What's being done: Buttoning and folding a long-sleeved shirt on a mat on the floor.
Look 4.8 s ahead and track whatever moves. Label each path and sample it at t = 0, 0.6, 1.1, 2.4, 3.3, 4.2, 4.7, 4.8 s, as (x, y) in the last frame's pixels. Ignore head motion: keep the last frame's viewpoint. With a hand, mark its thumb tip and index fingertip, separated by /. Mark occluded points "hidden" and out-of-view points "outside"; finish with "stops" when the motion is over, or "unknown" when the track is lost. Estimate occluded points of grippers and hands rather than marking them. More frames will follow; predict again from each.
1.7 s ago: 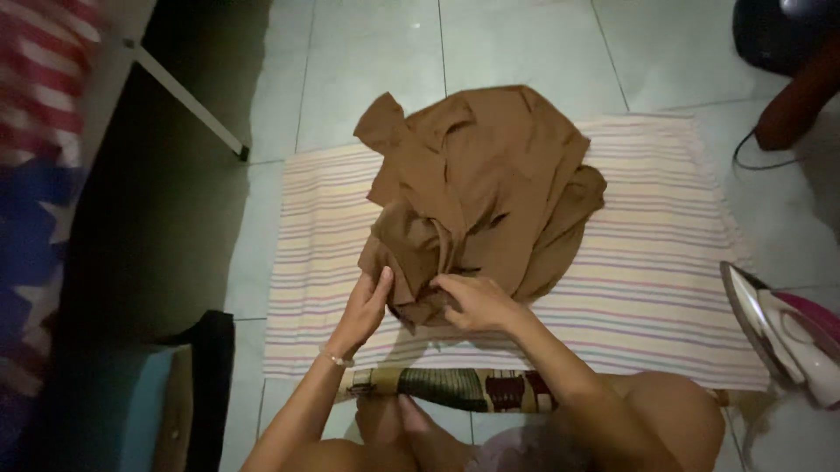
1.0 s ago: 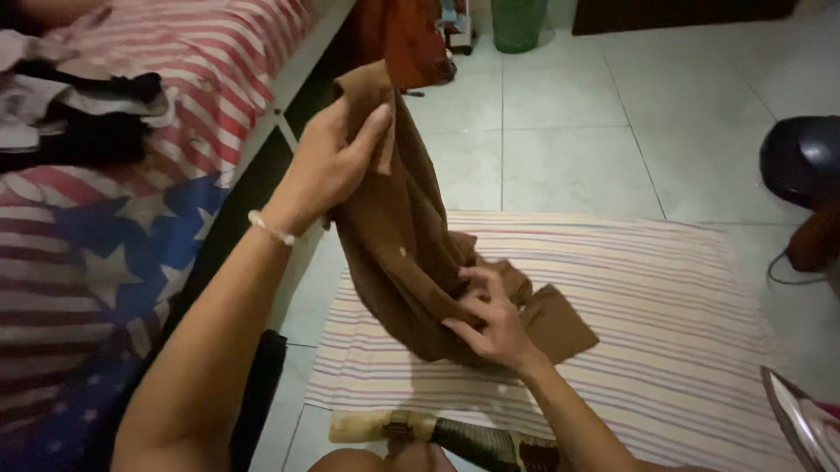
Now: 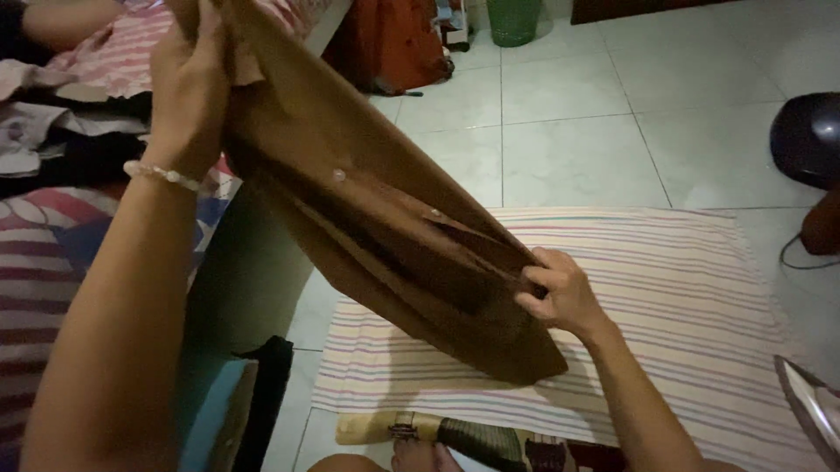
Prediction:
brown long-sleeved shirt: (381, 216) (434, 229) (508, 312) stops
left hand: (209, 5)/(235, 21) (247, 102)/(251, 95) (385, 301)/(386, 301) (456, 362)/(444, 339) (484, 356)/(482, 353) (483, 371)/(480, 365) (476, 353)/(473, 346) (478, 351)/(476, 344)
right hand: (521, 295)/(532, 280) (658, 262)/(669, 261) (637, 376)/(627, 346) (489, 365)/(497, 357) (491, 352)/(492, 349) (493, 362)/(495, 358) (492, 376)/(498, 376) (491, 376)/(496, 375)

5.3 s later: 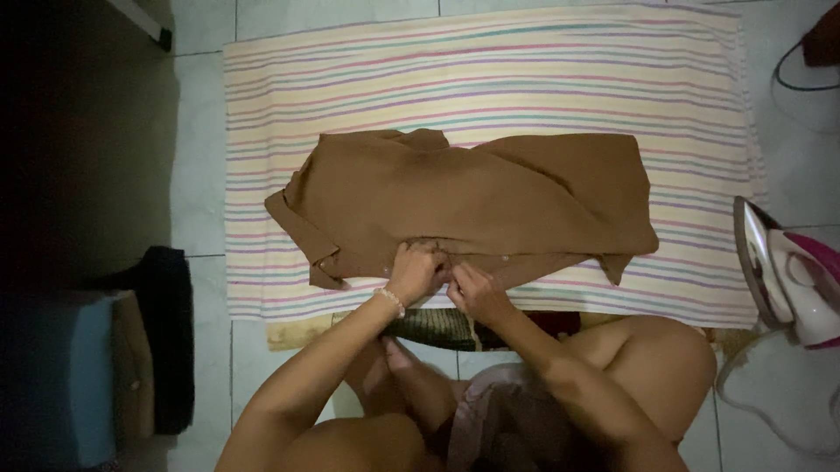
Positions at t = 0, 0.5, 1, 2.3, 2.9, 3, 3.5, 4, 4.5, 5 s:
left hand: (447, 274)/(444, 268) (444, 263)/(436, 266) (444, 260)/(445, 268) (450, 267)/(443, 265) (443, 264)/(446, 263) (442, 261)/(445, 262) (443, 260)/(444, 261) (445, 263)/(446, 267) (419, 274)/(411, 277) (415, 276)/(407, 267)
right hand: (454, 281)/(458, 277) (455, 277)/(458, 269) (453, 269)/(455, 261) (456, 265)/(453, 259) (458, 262)/(458, 257) (458, 262)/(459, 257) (455, 264)/(455, 257) (450, 273)/(454, 259) (458, 288)/(463, 282) (483, 310)/(486, 302)

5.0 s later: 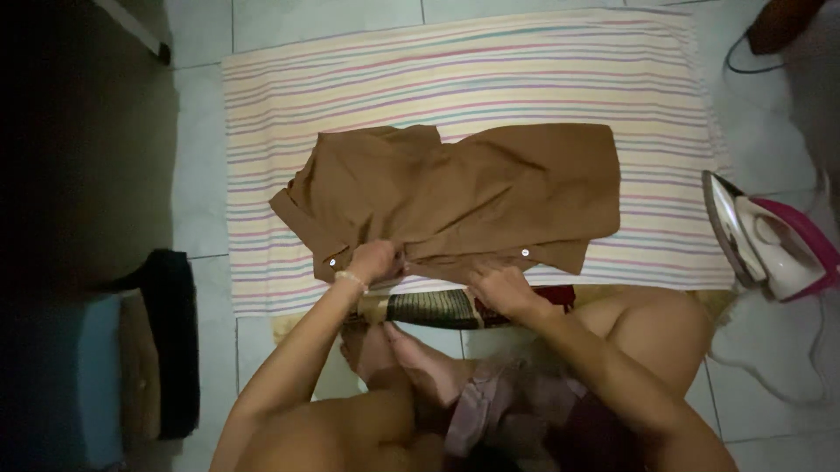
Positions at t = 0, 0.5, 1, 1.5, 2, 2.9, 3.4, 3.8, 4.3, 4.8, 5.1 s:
left hand: (405, 264)/(396, 257) (439, 260)/(435, 238) (432, 237)/(427, 237) (460, 285)/(456, 263) (463, 279)/(460, 275) (453, 261)/(455, 256) (459, 272)/(455, 262) (452, 274)/(448, 267) (466, 251)/(462, 257) stops
right hand: (472, 288)/(475, 280) (472, 286)/(476, 281) (471, 287)/(473, 282) (471, 275)/(475, 267) (468, 274)/(471, 267) (472, 284)/(477, 278) (471, 286)/(477, 277) (474, 280)/(478, 271) (476, 264)/(475, 256) stops

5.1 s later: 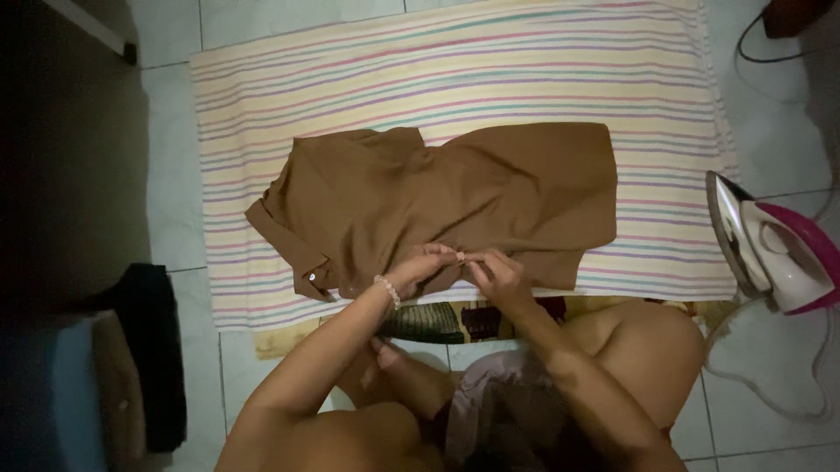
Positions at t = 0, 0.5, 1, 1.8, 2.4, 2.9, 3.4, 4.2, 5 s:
left hand: (460, 256)/(458, 260) (461, 264)/(457, 268) (461, 267)/(460, 262) (457, 261)/(457, 263) (452, 262)/(450, 266) (427, 274)/(421, 274) (444, 282)/(441, 252) (487, 270)/(478, 272) (479, 257)/(478, 261)
right hand: (471, 263)/(474, 256) (470, 267)/(466, 260) (473, 262)/(469, 256) (469, 264)/(469, 258) (467, 274)/(475, 263) (489, 292)/(495, 288) (494, 300)/(492, 296) (496, 290)/(494, 278) (492, 260)/(491, 255)

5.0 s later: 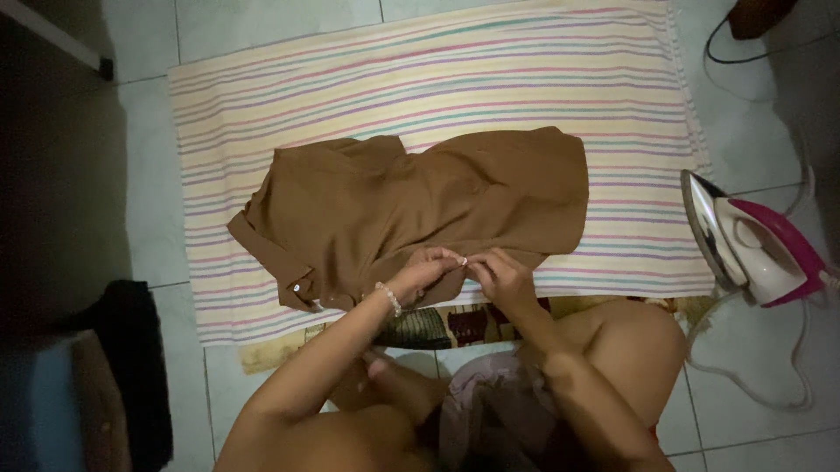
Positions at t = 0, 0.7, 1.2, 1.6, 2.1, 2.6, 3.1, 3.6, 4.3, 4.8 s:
brown long-sleeved shirt: (411, 212) (410, 212) (409, 213) (410, 212) (411, 215) (423, 227) (424, 217) (410, 216) (444, 217) (386, 281)
left hand: (462, 259)/(461, 264) (468, 272)/(460, 266) (461, 271)/(459, 265) (460, 264)/(461, 268) (459, 257)/(461, 262) (447, 263)/(444, 257) (271, 257)/(271, 255) (274, 257)/(274, 257) (369, 238)/(371, 226) outside
right hand: (474, 261)/(472, 256) (469, 264)/(469, 258) (472, 268)/(472, 262) (477, 262)/(474, 257) (463, 267)/(473, 258) (510, 260)/(511, 249) (480, 180)/(494, 166) (294, 209)/(271, 205) (493, 97)/(479, 72) outside

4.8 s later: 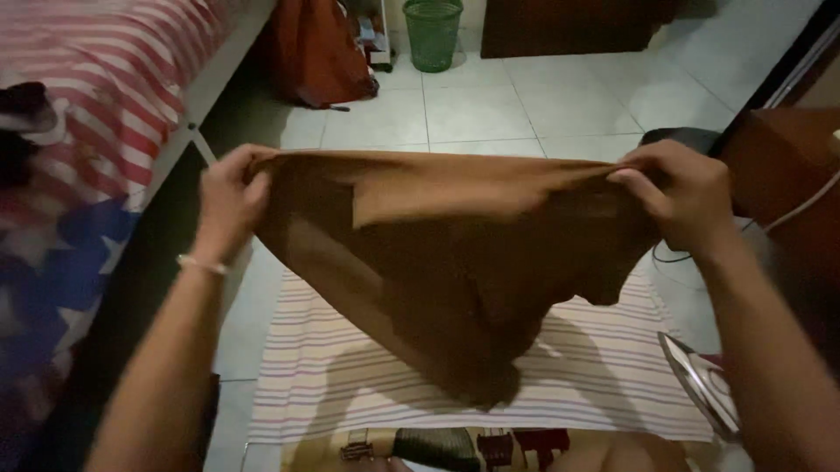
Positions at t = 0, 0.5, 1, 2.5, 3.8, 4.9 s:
brown long-sleeved shirt: (453, 256) (392, 279) (371, 289) (464, 301) (450, 328) (437, 297)
left hand: (262, 164)/(269, 149) (105, 180)/(111, 165) (310, 135)/(305, 125) (279, 157)/(278, 155) (333, 420)/(333, 426) (419, 328)/(417, 334)
right hand: (621, 162)/(630, 157) (700, 145)/(710, 152) (402, 322)/(414, 264) (630, 145)/(628, 145) (592, 416)/(592, 419) (469, 330)/(473, 335)

